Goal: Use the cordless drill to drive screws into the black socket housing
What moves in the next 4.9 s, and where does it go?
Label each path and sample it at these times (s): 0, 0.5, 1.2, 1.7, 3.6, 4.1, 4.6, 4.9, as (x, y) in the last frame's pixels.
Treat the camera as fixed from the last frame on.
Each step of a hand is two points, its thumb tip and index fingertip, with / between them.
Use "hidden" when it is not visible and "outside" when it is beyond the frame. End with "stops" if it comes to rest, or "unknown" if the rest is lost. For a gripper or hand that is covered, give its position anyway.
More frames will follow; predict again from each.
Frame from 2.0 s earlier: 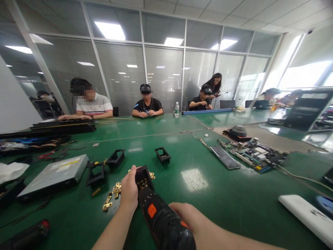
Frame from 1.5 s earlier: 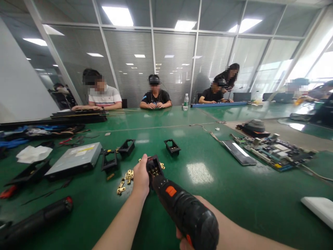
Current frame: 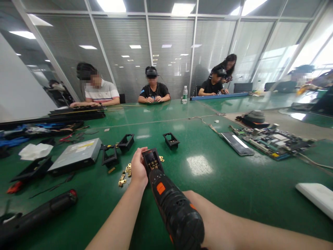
black and orange cordless drill: (173, 206) (172, 208) (170, 210) (174, 210) (177, 207) (180, 204) (178, 206) (174, 203)
left hand: (146, 145)/(154, 145) (153, 147)/(158, 147) (153, 149)/(162, 149) (154, 148)/(162, 149) unknown
right hand: outside/(186, 230) outside/(189, 229) outside/(186, 228) outside/(190, 231) outside/(195, 229) outside/(199, 227) outside/(197, 232) (182, 248)/(191, 224)

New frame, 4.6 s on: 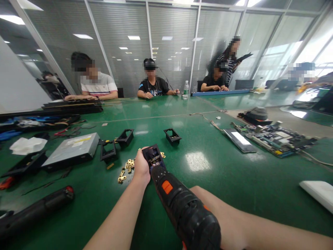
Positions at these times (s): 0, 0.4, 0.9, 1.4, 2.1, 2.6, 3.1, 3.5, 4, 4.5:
black and orange cordless drill: (183, 206) (179, 203) (179, 201) (179, 199) (187, 200) (187, 203) (182, 204) (181, 206) (182, 205) (184, 207)
left hand: (152, 144)/(158, 143) (152, 145)/(159, 144) (153, 144)/(156, 142) (151, 146)/(155, 142) (150, 146)/(154, 143) (150, 146)/(155, 143) (151, 146)/(155, 143) (150, 145)/(156, 143) (148, 142)/(156, 144) (143, 139)/(157, 144)
right hand: outside/(206, 234) outside/(199, 226) unknown

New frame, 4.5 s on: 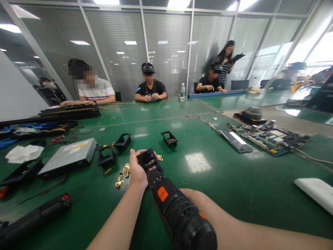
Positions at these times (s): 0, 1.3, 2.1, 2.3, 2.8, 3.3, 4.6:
black and orange cordless drill: (177, 211) (171, 221) (172, 223) (168, 225) (173, 225) (170, 222) (168, 216)
right hand: outside/(179, 217) outside/(181, 224) stops

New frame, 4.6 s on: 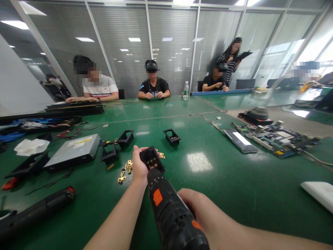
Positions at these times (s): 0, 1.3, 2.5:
black and orange cordless drill: (171, 212) (168, 218) (163, 211)

